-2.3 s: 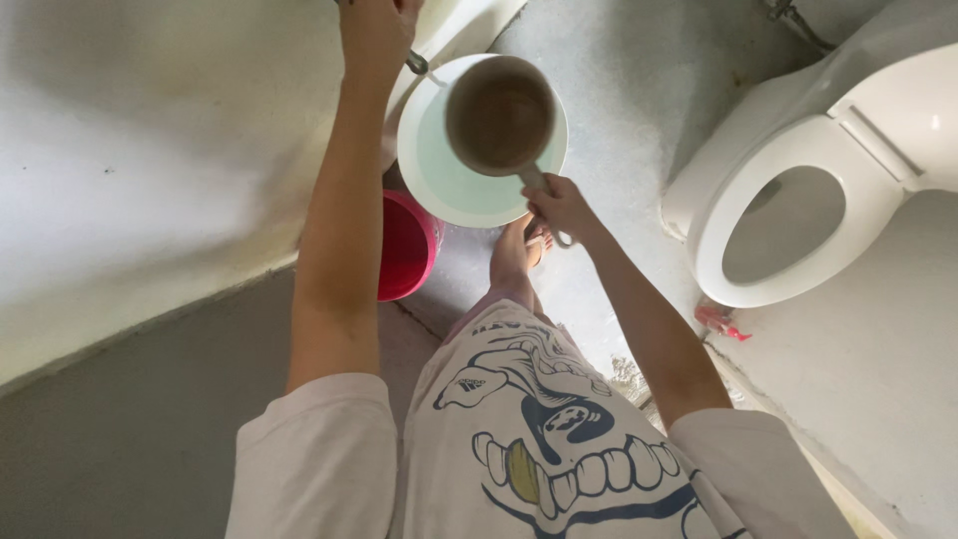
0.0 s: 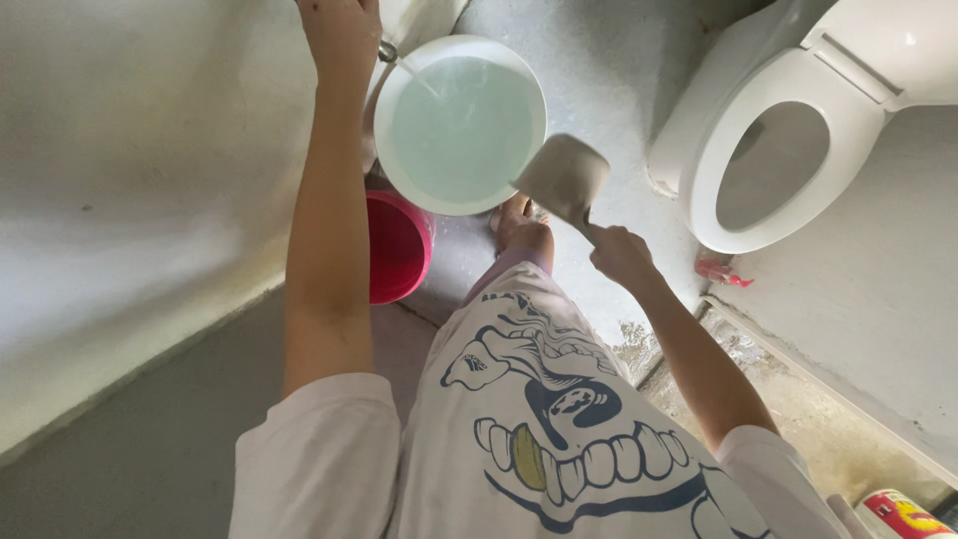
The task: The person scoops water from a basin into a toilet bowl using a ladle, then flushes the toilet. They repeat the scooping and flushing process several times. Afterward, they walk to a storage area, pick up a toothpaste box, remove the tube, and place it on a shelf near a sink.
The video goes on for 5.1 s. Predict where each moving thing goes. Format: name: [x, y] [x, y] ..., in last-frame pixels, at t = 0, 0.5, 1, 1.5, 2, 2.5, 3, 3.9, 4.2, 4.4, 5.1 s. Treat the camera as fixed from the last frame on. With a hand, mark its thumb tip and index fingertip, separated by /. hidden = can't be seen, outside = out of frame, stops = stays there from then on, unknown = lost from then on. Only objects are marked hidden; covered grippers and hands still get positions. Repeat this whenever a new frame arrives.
beige plastic ladle: [563, 178] [425, 71] [538, 114] [555, 109] [454, 149] stops
left hand: outside/[359, 0] outside outside outside [341, 72]/[355, 84] [394, 22]/[408, 10] [518, 44]/[533, 59] [645, 98]/[652, 80] [430, 24]/outside [439, 44]/[442, 9] [786, 302]/[868, 294]
right hand: [595, 249]/[583, 230] [466, 144]/[456, 128] [553, 194]/[549, 174] [568, 199]/[558, 182] [415, 51]/[404, 51] [390, 29]/outside [465, 95]/[454, 42] [712, 149]/[757, 88] [535, 96]/[543, 35] [512, 103]/[524, 29] [772, 335]/[875, 351]

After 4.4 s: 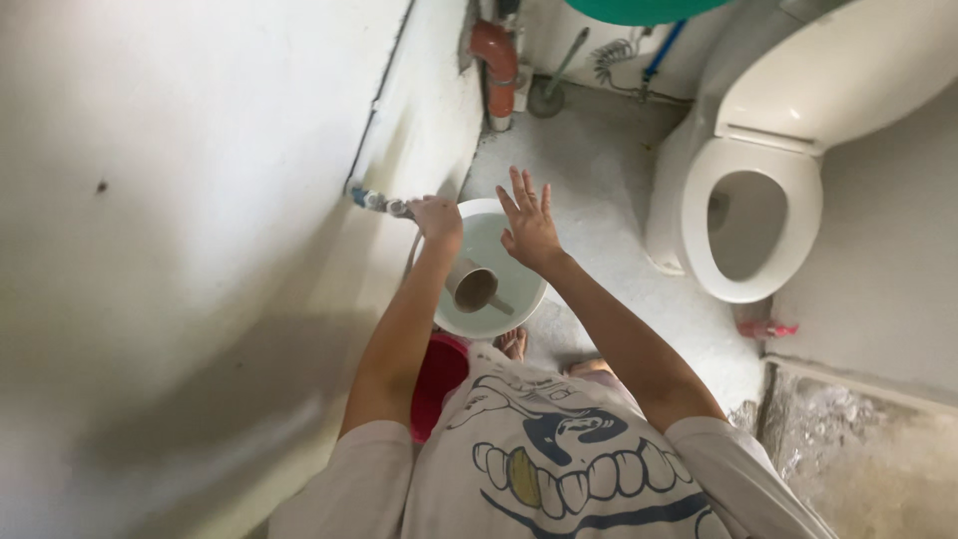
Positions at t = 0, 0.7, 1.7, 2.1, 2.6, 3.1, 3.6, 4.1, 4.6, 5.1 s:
left hand: [452, 212]/[450, 192] [795, 322]/[857, 293] outside outside outside outside outside outside outside [928, 506]/[945, 508]
right hand: [510, 231]/[504, 186] [797, 353]/[893, 338] outside outside outside outside outside outside outside outside

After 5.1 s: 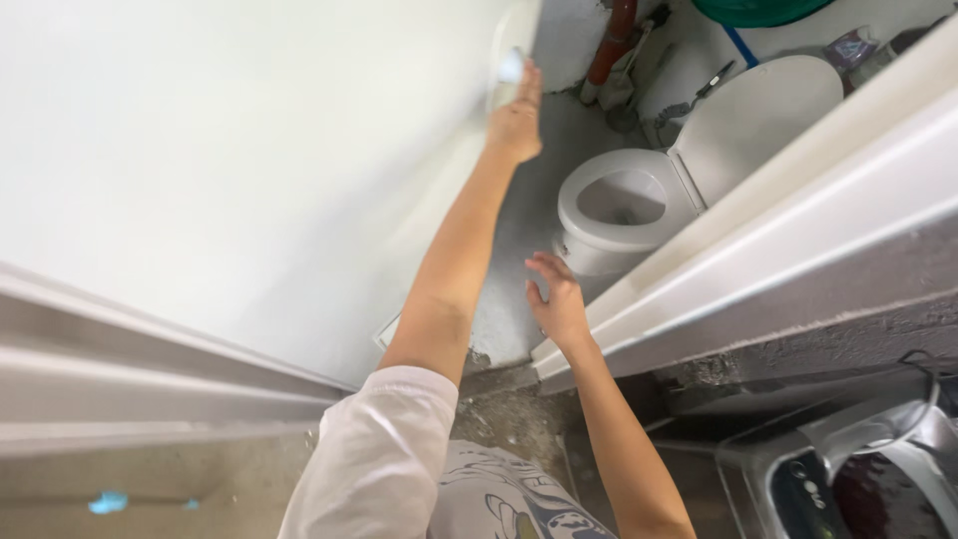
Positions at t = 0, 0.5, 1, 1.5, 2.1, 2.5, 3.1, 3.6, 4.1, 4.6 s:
white door with knob: [284, 180] [421, 345] [446, 320] [463, 317] [464, 290] [451, 309] stops
left hand: [520, 135]/[529, 68] [598, 301]/[619, 267] [531, 433]/[539, 410] [501, 442]/[505, 419] [479, 465]/[471, 426] outside outside outside outside unknown
right hand: [531, 282]/[529, 263] [640, 327]/[646, 311] [629, 244]/[664, 240] [640, 262]/[663, 261] [645, 268]/[677, 274] [420, 478]/[415, 423] outside outside outside unknown

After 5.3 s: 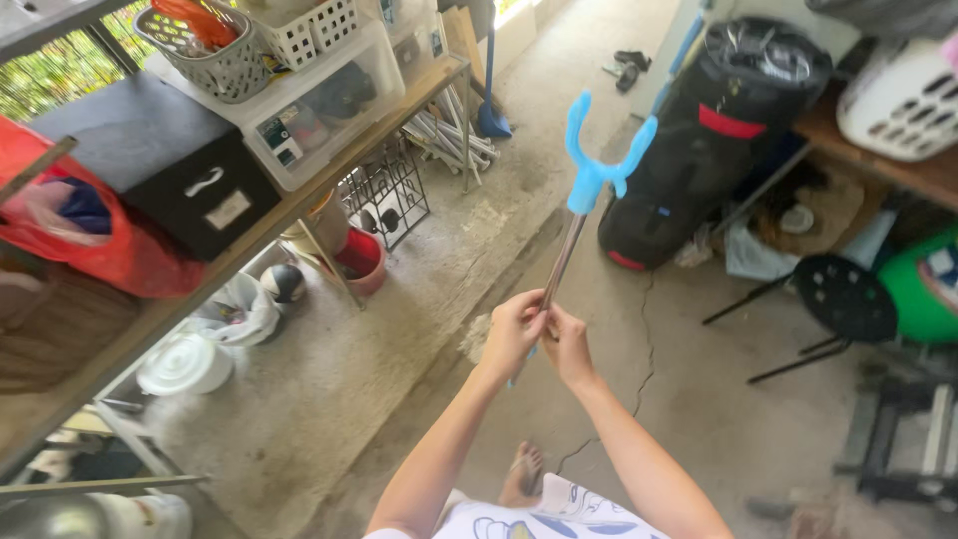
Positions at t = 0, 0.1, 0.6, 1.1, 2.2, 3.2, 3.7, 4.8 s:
metal pole with blue forked hook: [552, 287] [555, 249] [522, 43] outside outside outside hidden hidden
left hand: [544, 309]/[545, 291] [548, 273]/[547, 258] [525, 73]/[522, 68] outside outside [477, 58]/[462, 60] [531, 135]/[532, 145] [693, 314]/[732, 329]
right hand: [539, 322]/[536, 302] [542, 285]/[538, 266] [518, 120]/[516, 110] [532, 10]/outside outside [484, 45]/[482, 56] [527, 97]/[510, 97] [689, 314]/[728, 345]

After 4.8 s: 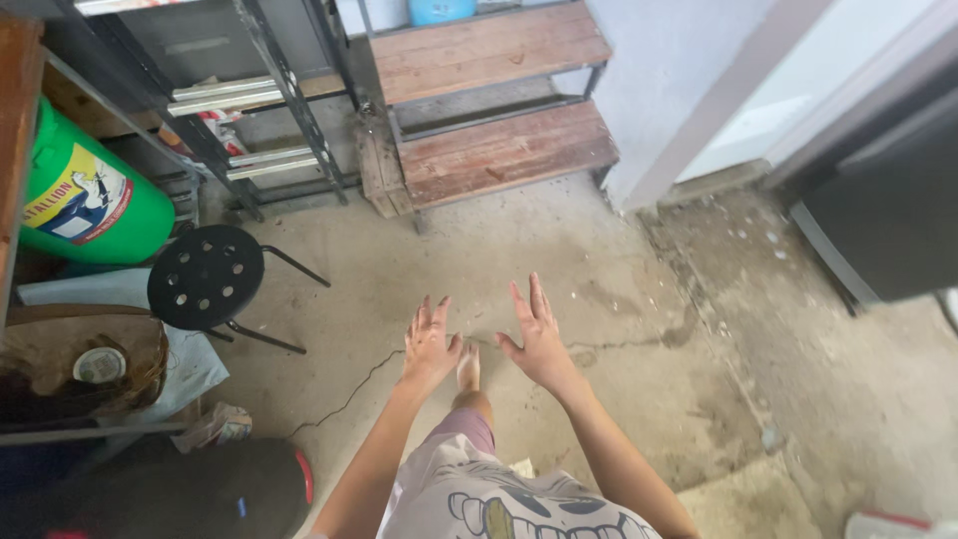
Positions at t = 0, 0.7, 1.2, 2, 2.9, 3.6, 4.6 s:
left hand: [460, 338]/[445, 297] [458, 30]/outside outside outside outside outside outside
right hand: [499, 336]/[515, 281] [470, 16]/outside outside outside outside outside outside

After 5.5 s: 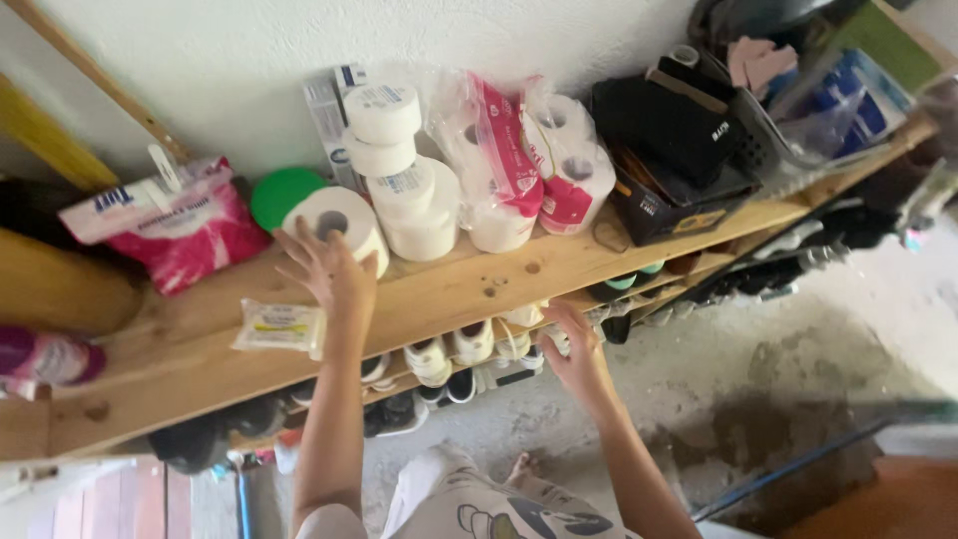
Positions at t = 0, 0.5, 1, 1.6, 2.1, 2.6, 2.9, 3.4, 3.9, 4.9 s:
white toilet paper roll: [337, 235] [384, 253] [518, 115] [631, 64] [639, 79] [653, 13] [619, 11] outside [590, 97] [576, 86]
clear and pink plastic toilet paper pack: [569, 165] [569, 165] [586, 163] [584, 177] [584, 177] [566, 169] [565, 175] [580, 156] [581, 177] [582, 175]
left hand: [375, 259]/[338, 234] [401, 286]/[357, 238] [540, 166]/[515, 122] [630, 105]/[629, 54] [637, 114]/[657, 66] [546, 106]/[516, 84] [517, 102]/[512, 100] [520, 87]/[511, 92] [527, 52]/[514, 67] [571, 112]/[505, 65]
right hand: [543, 336]/[548, 312] [573, 235]/[569, 218] [617, 133]/[619, 116] [608, 148]/[728, 27] [637, 133]/[687, 0] [724, 12]/[644, 14] [695, 13]/[605, 21] outside [607, 133]/[609, 53] [621, 126]/[607, 69]

